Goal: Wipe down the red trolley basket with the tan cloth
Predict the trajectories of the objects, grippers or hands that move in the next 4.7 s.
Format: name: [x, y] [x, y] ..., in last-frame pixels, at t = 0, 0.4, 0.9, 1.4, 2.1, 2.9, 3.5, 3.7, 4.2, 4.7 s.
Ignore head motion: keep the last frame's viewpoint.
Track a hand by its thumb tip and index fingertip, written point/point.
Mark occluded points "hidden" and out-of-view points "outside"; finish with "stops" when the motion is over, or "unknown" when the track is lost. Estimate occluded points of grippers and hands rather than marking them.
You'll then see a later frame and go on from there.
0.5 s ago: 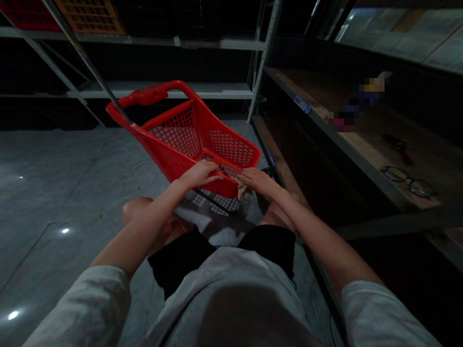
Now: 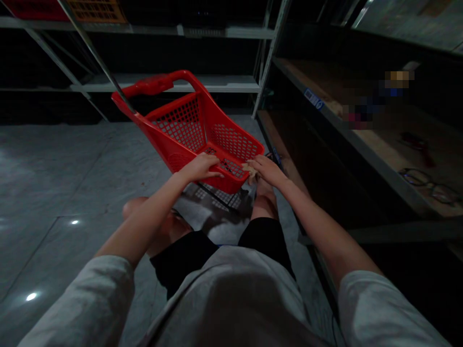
red shopping trolley: [201, 140] [200, 137] [204, 137] [201, 142] [202, 136] [198, 135] [187, 136] [184, 137] [188, 141] [199, 145]
tan cloth: [250, 173] [228, 174] [246, 163] [243, 169] [243, 167] [234, 183] [226, 187] [231, 176] [240, 179] [247, 180]
left hand: [222, 177]/[216, 170] [219, 184]/[216, 182] [216, 183]/[212, 185] [217, 184]/[209, 185] [228, 178]/[219, 180] [232, 172]/[225, 174] [213, 173]/[205, 170] [216, 171]/[208, 170] [233, 167]/[229, 165] [216, 158]/[214, 154]
right hand: [253, 170]/[247, 165] [231, 177]/[225, 169] [252, 169]/[247, 160] [241, 178]/[243, 169] [238, 177]/[240, 165] [228, 183]/[227, 175] [223, 191]/[224, 185] [226, 181]/[228, 175] [231, 181]/[235, 177] [241, 180]/[241, 178]

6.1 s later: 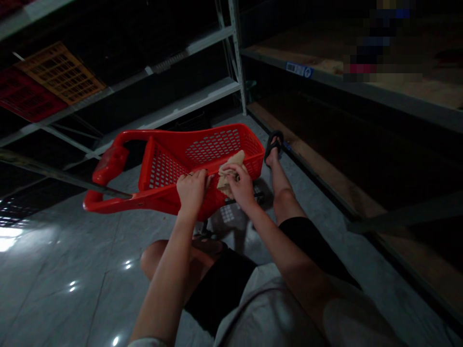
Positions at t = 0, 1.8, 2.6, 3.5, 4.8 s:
red shopping trolley: [190, 171] [200, 167] [201, 167] [195, 155] [190, 144]
tan cloth: [230, 172] [218, 201] [226, 170] [204, 175] [205, 162]
left hand: [211, 177]/[206, 179] [195, 176]/[189, 182] [204, 177]/[200, 185] [181, 187]/[184, 186] [167, 169]/[176, 181]
right hand: [229, 179]/[222, 173] [217, 198]/[214, 198] [225, 178]/[217, 173] [202, 185]/[200, 175] [203, 177]/[193, 159]

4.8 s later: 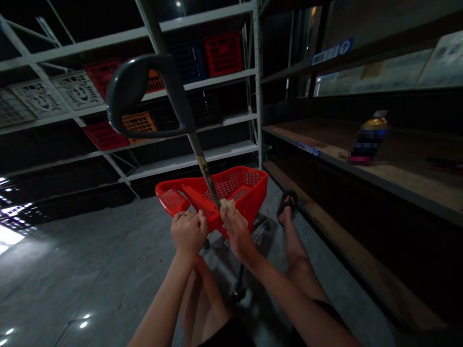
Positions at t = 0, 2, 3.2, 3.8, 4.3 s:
tan cloth: [229, 211] hidden [263, 180] [263, 151] hidden
left hand: [200, 212]/[202, 223] [191, 193]/[197, 191] [208, 194]/[205, 202] [220, 194]/[218, 203] [219, 193]/[217, 202]

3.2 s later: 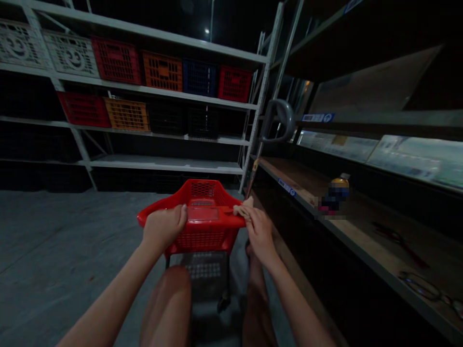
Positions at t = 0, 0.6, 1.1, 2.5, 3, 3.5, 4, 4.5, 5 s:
red shopping trolley: [200, 215] [204, 218] [205, 217] [204, 219] [207, 215] [203, 207] [203, 202] [205, 201] [198, 201]
tan cloth: [245, 207] [250, 178] hidden [215, 209] [228, 203] [246, 188] [223, 202] [226, 201] [228, 199]
left hand: [184, 209]/[178, 216] [198, 212]/[192, 221] [197, 211]/[191, 219] [177, 213]/[171, 221] [192, 209]/[185, 218] [196, 204]/[191, 213] [206, 206]/[201, 211] [210, 203]/[204, 209] [211, 213]/[216, 202]
right hand: [246, 220]/[240, 208] [250, 182]/[250, 181] unknown

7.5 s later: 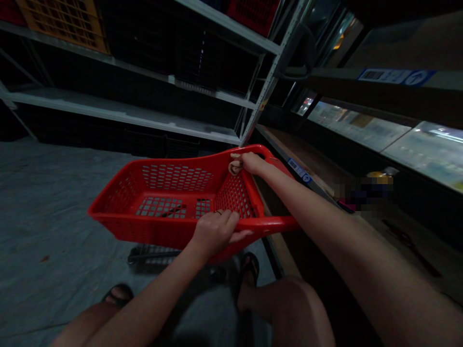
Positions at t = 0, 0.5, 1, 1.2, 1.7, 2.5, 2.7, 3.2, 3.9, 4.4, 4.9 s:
red shopping trolley: [187, 202] [191, 209] [190, 206] [190, 202] [194, 203] [206, 194] [207, 194] [207, 193] [210, 194] [212, 192] [213, 189]
tan cloth: [235, 166] [253, 214] [272, 214] [303, 206] [262, 217] [258, 223] [281, 202] [285, 194] [290, 188] [265, 194] [246, 198]
left hand: [249, 231]/[231, 224] [246, 231]/[230, 224] [240, 228]/[223, 220] [245, 228]/[223, 220] [238, 221]/[230, 215] [222, 211]/[225, 200] [223, 210]/[227, 199] [218, 207]/[221, 199] [212, 208]/[211, 203] [216, 204]/[216, 199] [209, 206]/[214, 197]
right hand: [236, 166]/[235, 168] [264, 229]/[246, 210] [277, 228]/[267, 213] [305, 221]/[305, 198] [260, 236]/[252, 230] [259, 229]/[258, 222] [274, 211]/[279, 204] [281, 203]/[284, 195] [281, 201]/[285, 193] unknown

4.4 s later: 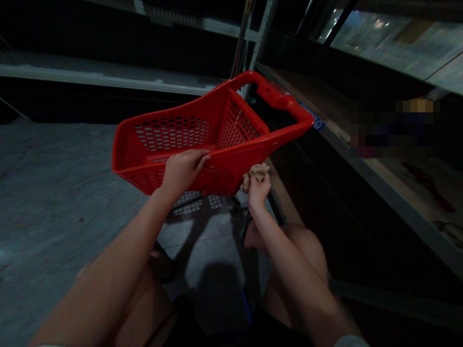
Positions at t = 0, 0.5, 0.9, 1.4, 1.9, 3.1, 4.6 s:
red shopping trolley: [203, 145] [204, 142] [205, 139] [207, 132] [214, 129] [218, 129] [220, 130]
tan cloth: [263, 141] [241, 149] [227, 155] [253, 143] [217, 159] [223, 159] [202, 176]
left hand: [208, 158]/[209, 154] [201, 160]/[207, 151] [192, 159]/[198, 155] [196, 160]/[205, 151] [197, 159]/[205, 153] [192, 160]/[196, 155] [186, 169]/[198, 158]

